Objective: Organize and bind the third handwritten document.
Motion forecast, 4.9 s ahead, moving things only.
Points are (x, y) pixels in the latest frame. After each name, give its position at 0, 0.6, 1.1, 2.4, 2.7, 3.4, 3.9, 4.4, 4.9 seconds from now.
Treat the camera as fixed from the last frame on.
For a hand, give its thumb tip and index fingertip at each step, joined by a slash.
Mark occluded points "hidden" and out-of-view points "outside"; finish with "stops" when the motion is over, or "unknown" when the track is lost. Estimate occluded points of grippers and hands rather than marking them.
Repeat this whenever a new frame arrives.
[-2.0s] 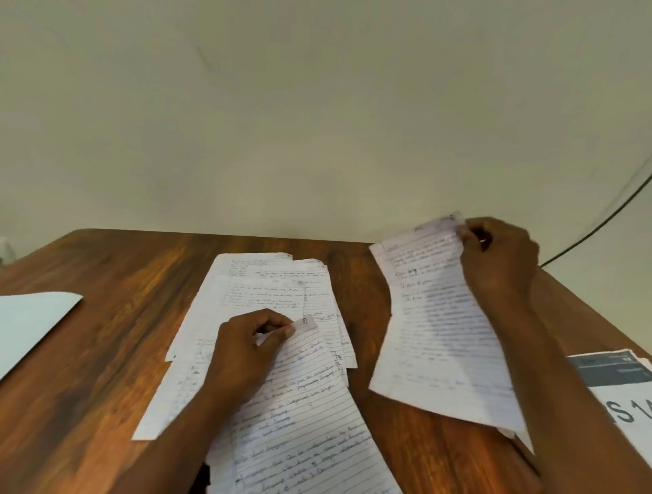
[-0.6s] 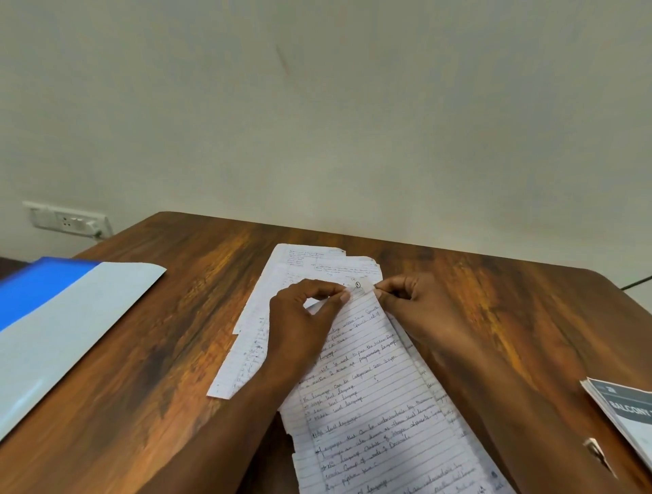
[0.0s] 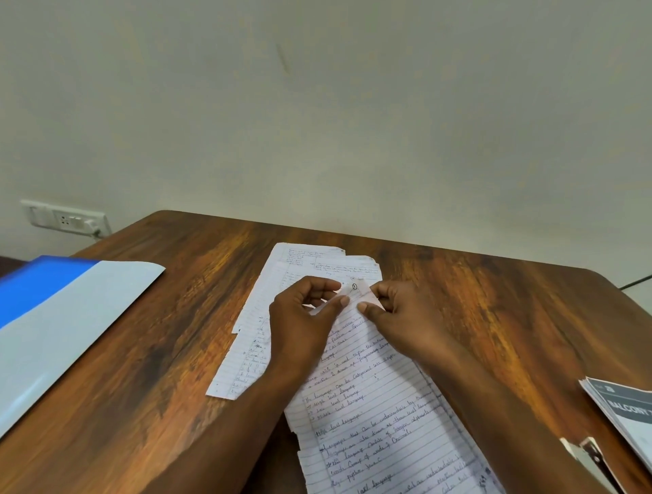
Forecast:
bundle of handwritten lined pages: (375, 407) (333, 408) (316, 405) (307, 399) (308, 398) (321, 400) (328, 401) (344, 396) (343, 397)
handwritten lined sheet: (351, 268) (351, 268) (337, 280) (391, 358) (389, 367) (390, 380) (397, 380) (395, 369) (397, 376)
left hand: (346, 294)/(337, 283) (329, 300)/(330, 295) (312, 304)/(315, 304) (320, 298)/(327, 294) (322, 300)/(326, 296) (324, 294)/(327, 291) (325, 292)/(329, 289) (321, 284)/(321, 278) (328, 285)/(325, 276)
right hand: (359, 301)/(355, 300) (369, 306)/(365, 310) (332, 297)/(352, 285) (410, 280)/(404, 290) (396, 296)/(390, 293) (358, 307)/(356, 297) (371, 285)/(372, 275) (356, 301)/(355, 287) (355, 302)/(347, 290)

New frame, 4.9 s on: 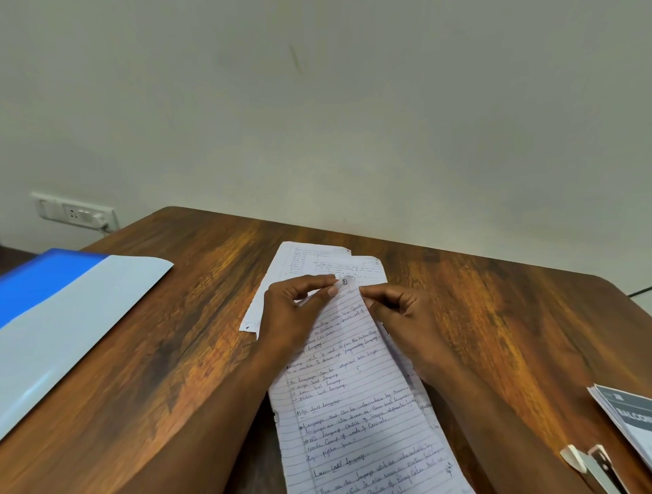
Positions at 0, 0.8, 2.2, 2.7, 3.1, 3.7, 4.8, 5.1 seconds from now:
bundle of handwritten lined pages: (351, 397) (343, 398) (350, 407) (342, 405) (326, 402) (315, 411) (305, 411) (303, 412)
handwritten lined sheet: hidden hidden hidden hidden (347, 293) (359, 315) (363, 345) (361, 356)
left hand: (338, 285)/(335, 277) (335, 285)/(333, 277) (337, 295)/(338, 284) (338, 300)/(338, 288) (330, 299)/(332, 288) (329, 307)/(333, 297) (326, 315)/(333, 309) (329, 320)/(334, 314)
right hand: (364, 303)/(357, 291) (361, 303)/(351, 293) (358, 314)/(361, 298) (372, 305)/(371, 294) (360, 335)/(354, 325) (360, 345)/(356, 323) (358, 352)/(356, 317) (377, 343)/(386, 302)

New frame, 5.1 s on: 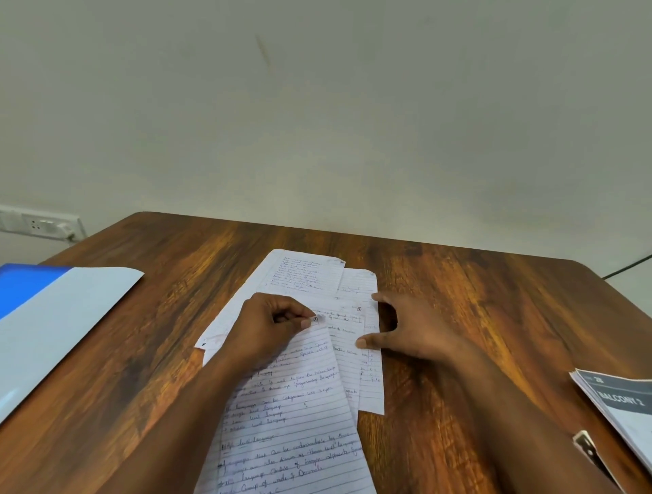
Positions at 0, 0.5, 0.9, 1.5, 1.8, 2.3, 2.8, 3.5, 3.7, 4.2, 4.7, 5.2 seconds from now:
bundle of handwritten lined pages: (285, 420) (285, 418) (283, 405) (283, 400) (288, 405) (287, 401) (288, 402) (289, 407) (288, 407) (293, 408) (301, 410) (295, 413)
handwritten lined sheet: (344, 356) (346, 359) (346, 354) (345, 371) (355, 382) (357, 365) stops
handwritten lined sheet: (301, 278) (301, 278) (301, 278) (314, 283) (317, 291) (316, 295) (319, 293) (322, 289) (323, 291) (320, 282) stops
handwritten lined sheet: (369, 316) (369, 316) (369, 316) (374, 387) (383, 404) (383, 380) stops
left hand: (309, 321)/(314, 315) (311, 324)/(315, 319) (309, 324)/(315, 319) (305, 319)/(312, 317) (308, 325)/(316, 322) (310, 328)/(316, 326) (310, 329)/(316, 327) (311, 327)/(318, 324) (311, 325)/(317, 316) (307, 308)/(311, 296) (310, 313)/(308, 304) (310, 320)/(314, 308)
right hand: (359, 342)/(368, 298) (345, 338)/(359, 306) (333, 315)/(345, 281) (327, 342)/(333, 305) (333, 341)/(337, 336) (338, 301)/(355, 282) (351, 296)/(357, 297) (353, 293)/(356, 295) (358, 293)/(361, 287) (333, 340)/(333, 319) (336, 336)/(340, 321) (336, 355)/(340, 352)

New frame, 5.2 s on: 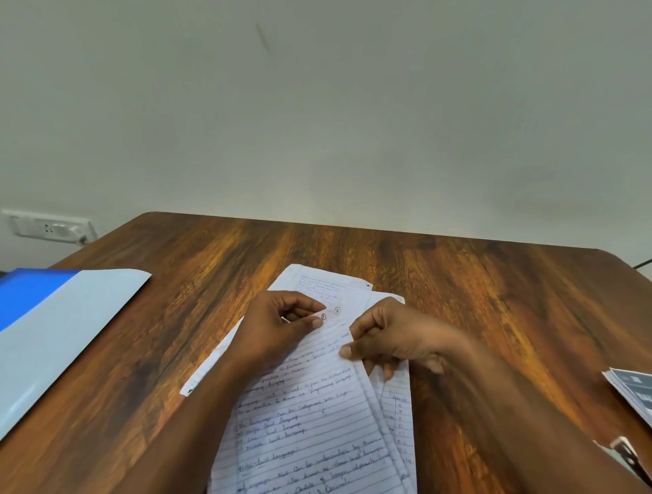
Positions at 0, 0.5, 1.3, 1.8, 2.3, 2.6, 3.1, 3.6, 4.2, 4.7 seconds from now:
bundle of handwritten lined pages: (308, 418) (307, 418) (309, 416) (322, 398) (329, 402) (331, 407) (332, 405) (343, 409) (350, 414) (355, 418)
handwritten lined sheet: (372, 368) (372, 368) (377, 363) (378, 324) (401, 341) (396, 347) (385, 353) hidden hidden hidden
left hand: (321, 320)/(325, 307) (322, 325)/(327, 319) (324, 326)/(329, 321) (328, 312)/(333, 306) (337, 309)/(343, 301) (343, 314)/(347, 306) (321, 301)/(321, 285) (327, 301)/(325, 286) (324, 300)/(320, 292) (323, 300)/(319, 290)
right hand: (349, 357)/(353, 353) (422, 329)/(420, 311) (388, 354)/(394, 339) (399, 295)/(399, 288) (410, 276)/(405, 281) (380, 298)/(379, 293) (361, 296)/(356, 295) (356, 301)/(344, 304) (344, 306)/(345, 290) (336, 313)/(341, 293)

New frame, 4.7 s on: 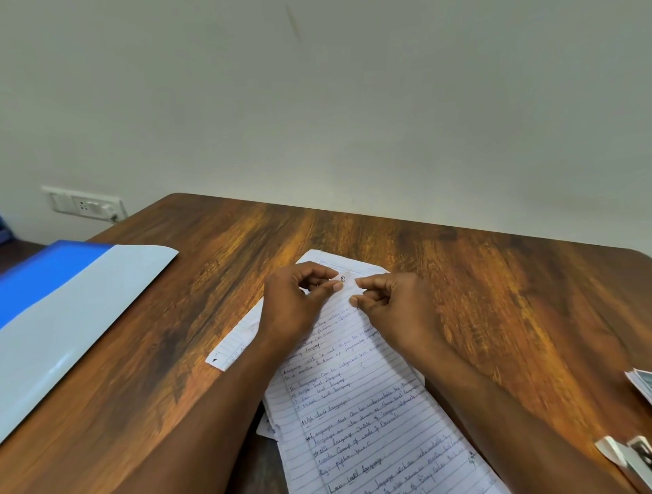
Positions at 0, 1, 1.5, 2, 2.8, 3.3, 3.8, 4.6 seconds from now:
bundle of handwritten lined pages: (367, 397) (361, 393) (342, 398) (341, 394) (345, 389) (346, 392) (372, 396) (381, 403)
handwritten lined sheet: (341, 263) (341, 263) (341, 263) (365, 270) (356, 260) (450, 382) (407, 328) hidden
left hand: (340, 284)/(337, 274) (337, 282)/(337, 264) (339, 286)/(341, 270) (340, 290)/(344, 281) (341, 285)/(346, 273) (353, 287)/(362, 275) (352, 283)/(359, 272) (355, 285)/(354, 280)
right hand: (353, 297)/(358, 278) (357, 295)/(361, 283) (354, 300)/(359, 282) (387, 291)/(392, 276) (393, 265)/(393, 266) (421, 299)/(420, 302) (389, 298)/(384, 298) (382, 291)/(379, 286)

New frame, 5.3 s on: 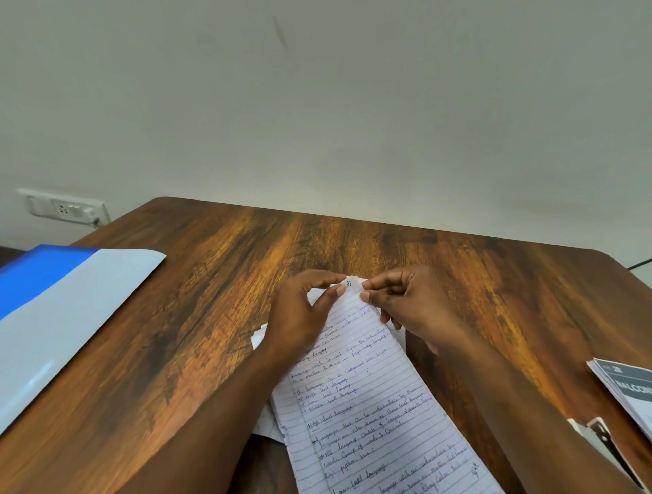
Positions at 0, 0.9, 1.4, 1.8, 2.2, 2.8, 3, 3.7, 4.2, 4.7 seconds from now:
bundle of handwritten lined pages: (367, 397) (364, 406) (361, 403) (361, 398) (375, 409) (403, 446) (410, 441) (436, 444) (437, 449) (436, 454)
handwritten lined sheet: (392, 325) (392, 325) (390, 307) (400, 297) (553, 417) hidden hidden hidden hidden hidden
left hand: (342, 287)/(344, 275) (340, 292)/(347, 287) (342, 294)/(348, 290) (342, 284)/(348, 277) (356, 281)/(364, 269) (400, 286)/(413, 278) (409, 273)/(429, 268) (430, 264)/(443, 255) (443, 270)/(444, 244) (446, 268)/(451, 250)
right hand: (366, 297)/(364, 288) (409, 291)/(414, 291) (384, 307)/(391, 299) (405, 284)/(407, 280) (451, 279)/(445, 284) (451, 301)/(468, 307) (456, 299)/(457, 268) (479, 282)/(474, 270) (485, 281)/(473, 275) (478, 288)/(471, 280)

